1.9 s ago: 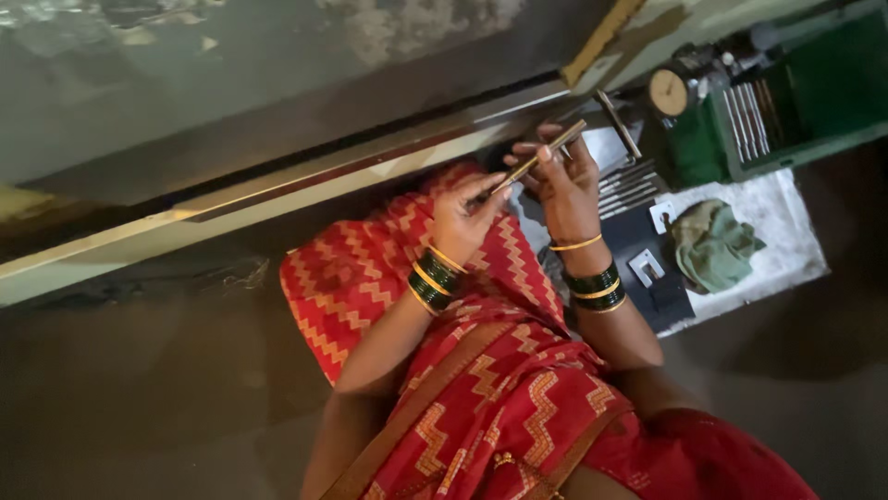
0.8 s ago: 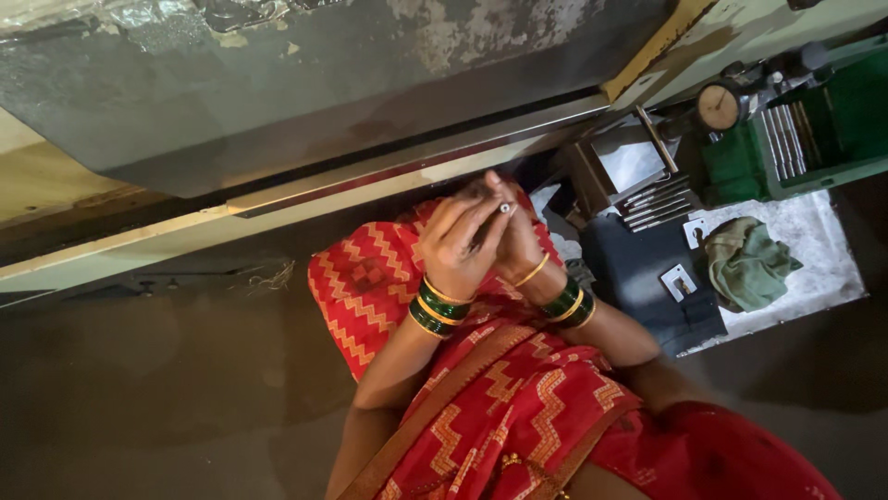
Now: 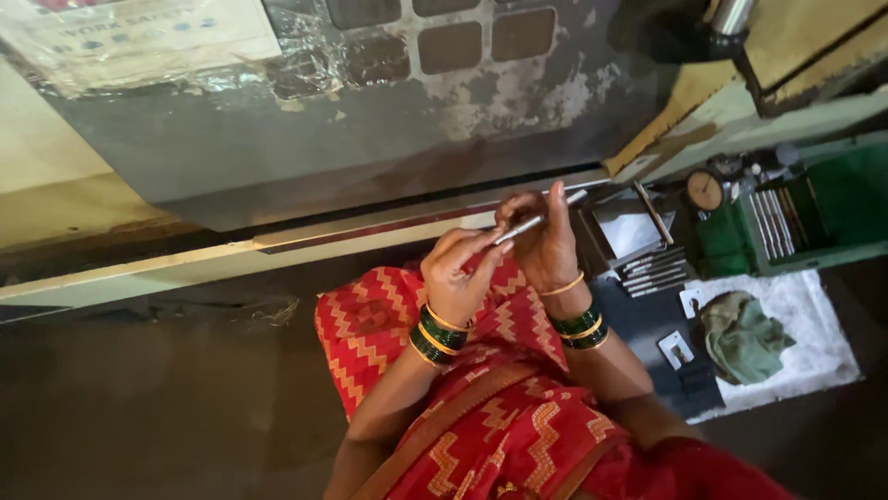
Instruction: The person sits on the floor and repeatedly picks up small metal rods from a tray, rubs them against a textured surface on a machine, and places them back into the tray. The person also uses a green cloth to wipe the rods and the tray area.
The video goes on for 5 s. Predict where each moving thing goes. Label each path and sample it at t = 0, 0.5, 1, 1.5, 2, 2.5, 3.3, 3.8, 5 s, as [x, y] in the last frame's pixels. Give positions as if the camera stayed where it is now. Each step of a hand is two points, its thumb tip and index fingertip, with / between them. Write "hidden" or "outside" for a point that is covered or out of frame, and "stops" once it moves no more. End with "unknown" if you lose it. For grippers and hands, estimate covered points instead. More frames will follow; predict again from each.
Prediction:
plain steel rod: [538, 219] [560, 92] outside outside outside outside [552, 0] [552, 9] [543, 6]
left hand: [501, 245]/[496, 228] [437, 107]/[439, 82] outside outside outside outside outside outside outside
right hand: [567, 186]/[519, 211] [559, 89]/[541, 44] outside outside outside outside outside outside outside

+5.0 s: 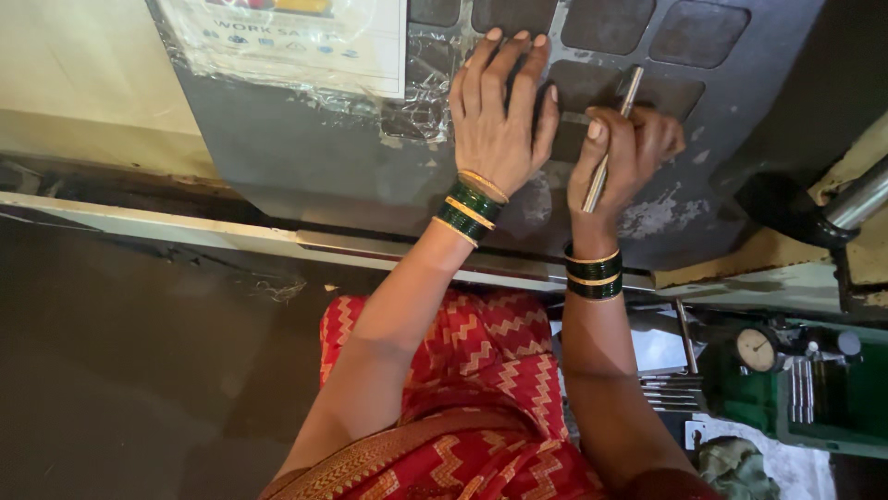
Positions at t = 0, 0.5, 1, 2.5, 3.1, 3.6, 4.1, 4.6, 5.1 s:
plain steel rod: [613, 140] [614, 142] [607, 145] [362, 248] [118, 457] [126, 460] [178, 425] [290, 420] [443, 389]
left hand: [548, 87]/[538, 38] [548, 91]/[538, 41] [545, 97]/[536, 49] [147, 313]/[137, 296] outside outside [62, 472]/[67, 453] [192, 408]/[196, 379] [373, 361]/[383, 342]
right hand: [594, 120]/[591, 112] [596, 124]/[594, 116] [587, 124]/[590, 119] [352, 233]/[344, 233] [78, 453]/[100, 454] [84, 460]/[105, 444] [133, 425]/[158, 405] [260, 402]/[279, 394] [432, 379]/[424, 379]

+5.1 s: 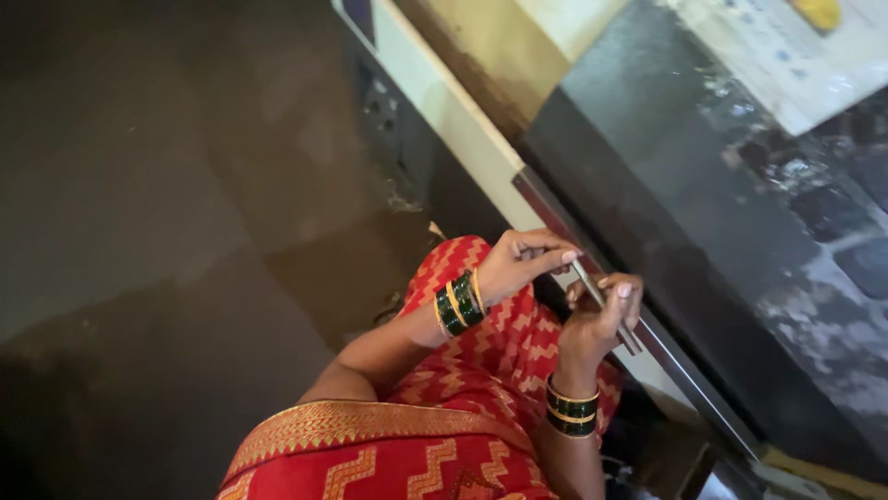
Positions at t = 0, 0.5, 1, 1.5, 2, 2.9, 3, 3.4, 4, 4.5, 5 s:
plain steel rod: [605, 306] [665, 359] [651, 361] [641, 345] [666, 371] [630, 349] [634, 344] [640, 347] [624, 348] [634, 351] [638, 355]
left hand: [566, 257]/[577, 253] [608, 306]/[617, 309] [596, 309]/[605, 309] [586, 294]/[594, 288] [606, 345]/[617, 337] [591, 330]/[610, 338] [586, 312]/[607, 302] [592, 309]/[622, 299] [567, 288]/[609, 274] [575, 293]/[610, 272] [589, 309]/[627, 304]
right hand: [629, 284]/[604, 287] [722, 357]/[664, 321] [686, 350]/[647, 314] [697, 346]/[637, 299] [748, 372]/[700, 301] [647, 326]/[622, 291] [646, 325]/[626, 287] [653, 335]/[635, 281] [612, 313]/[606, 276] [609, 310]/[606, 276] [636, 319]/[618, 282]

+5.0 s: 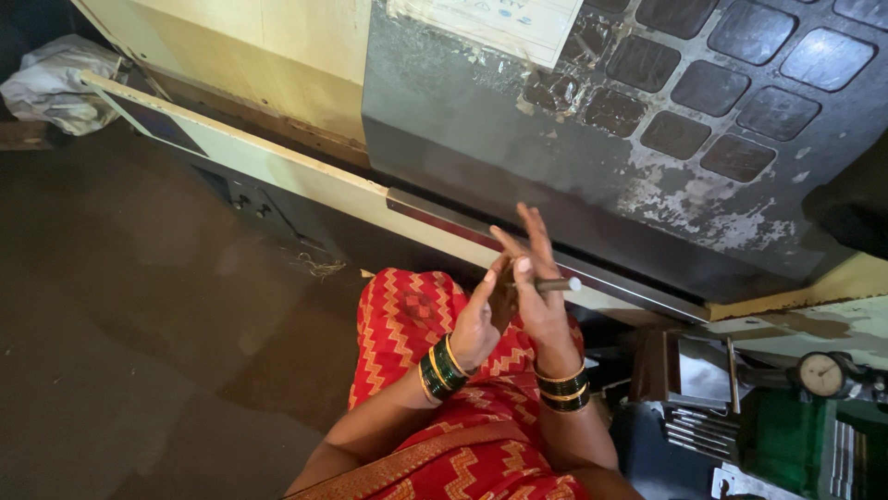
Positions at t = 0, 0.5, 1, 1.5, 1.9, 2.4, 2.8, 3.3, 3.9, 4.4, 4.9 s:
plain steel rod: [545, 285] [564, 287] [565, 282] [566, 284] [567, 285] [571, 289] [571, 287] [576, 284] [428, 249] [340, 254] [363, 252]
left hand: [489, 270]/[521, 247] [516, 288]/[531, 274] [532, 308]/[534, 311] [529, 306]/[538, 301] [528, 306]/[539, 300] [525, 302]/[534, 292] [525, 303]/[534, 294] [532, 299]/[542, 289] [389, 287]/[395, 270] [299, 283]/[314, 269] [327, 276]/[335, 262]
right hand: [521, 258]/[496, 234] [547, 254]/[544, 210] [547, 255]/[540, 214] [545, 259]/[511, 247] [546, 261]/[510, 248] [555, 262]/[516, 252] [553, 261]/[513, 252] [560, 257]/[527, 234] [385, 253]/[358, 253] [296, 245]/[280, 265] [327, 238]/[303, 261]

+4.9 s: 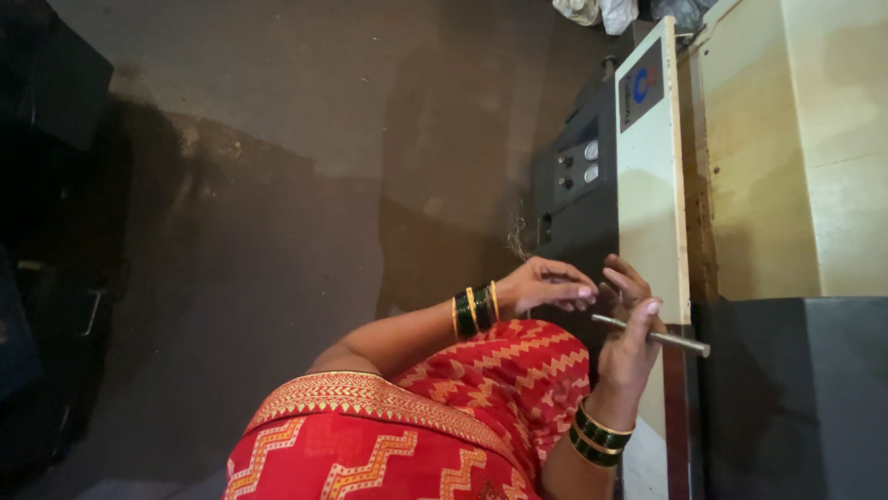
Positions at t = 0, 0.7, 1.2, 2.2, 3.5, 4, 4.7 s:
plain steel rod: [651, 335] [641, 325] [644, 320] [603, 278] outside outside outside
gray sliding machine door with window grid and steel handle: [805, 403] [805, 403] [805, 403] [805, 403] [805, 403] outside [884, 468]
left hand: [581, 288]/[591, 289] [574, 270]/[581, 276] [578, 275]/[585, 283] [572, 285]/[584, 289] outside outside outside
right hand: [659, 301]/[610, 275] [650, 294]/[602, 269] [645, 280]/[600, 263] [579, 309]/[618, 254] outside outside outside

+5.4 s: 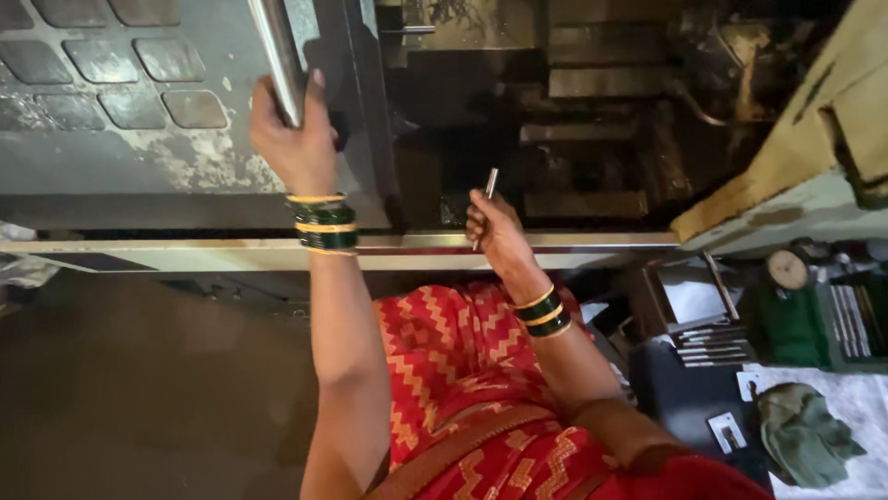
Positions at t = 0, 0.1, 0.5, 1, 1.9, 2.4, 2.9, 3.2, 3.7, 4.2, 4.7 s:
plain steel rod: [486, 208] [486, 189] [450, 70] [478, 61] [438, 44] [421, 29] [420, 32] [419, 32] [419, 30] hidden hidden
machined steel rod: [412, 29] [412, 29] [412, 29] [452, 30] [453, 82] [444, 39] [432, 68] [433, 72] [429, 69] [522, 109] outside
gray sliding machine door with window grid and steel handle: [133, 110] [132, 108] [136, 110] [138, 114] [137, 115] [137, 116] [137, 118] [135, 118] [137, 115] [132, 111] [222, 115]
left hand: [314, 76]/[299, 80] [311, 92]/[293, 90] [340, 111]/[311, 108] [343, 120]/[311, 111] [340, 116]/[312, 112] [342, 116]/[315, 112] [341, 123]/[312, 114] [340, 122]/[311, 115] [339, 114]/[310, 112] [330, 113]/[309, 109] [341, 113]/[312, 105]
right hand: [474, 193]/[477, 202] [467, 169]/[469, 182] [433, 39]/[431, 49] [485, 21]/[469, 44] [463, 34]/[452, 49] [433, 0]/[435, 13] [422, 76]/[442, 26] [423, 83]/[442, 31] [416, 77]/[437, 19] [484, 84]/[482, 72] outside

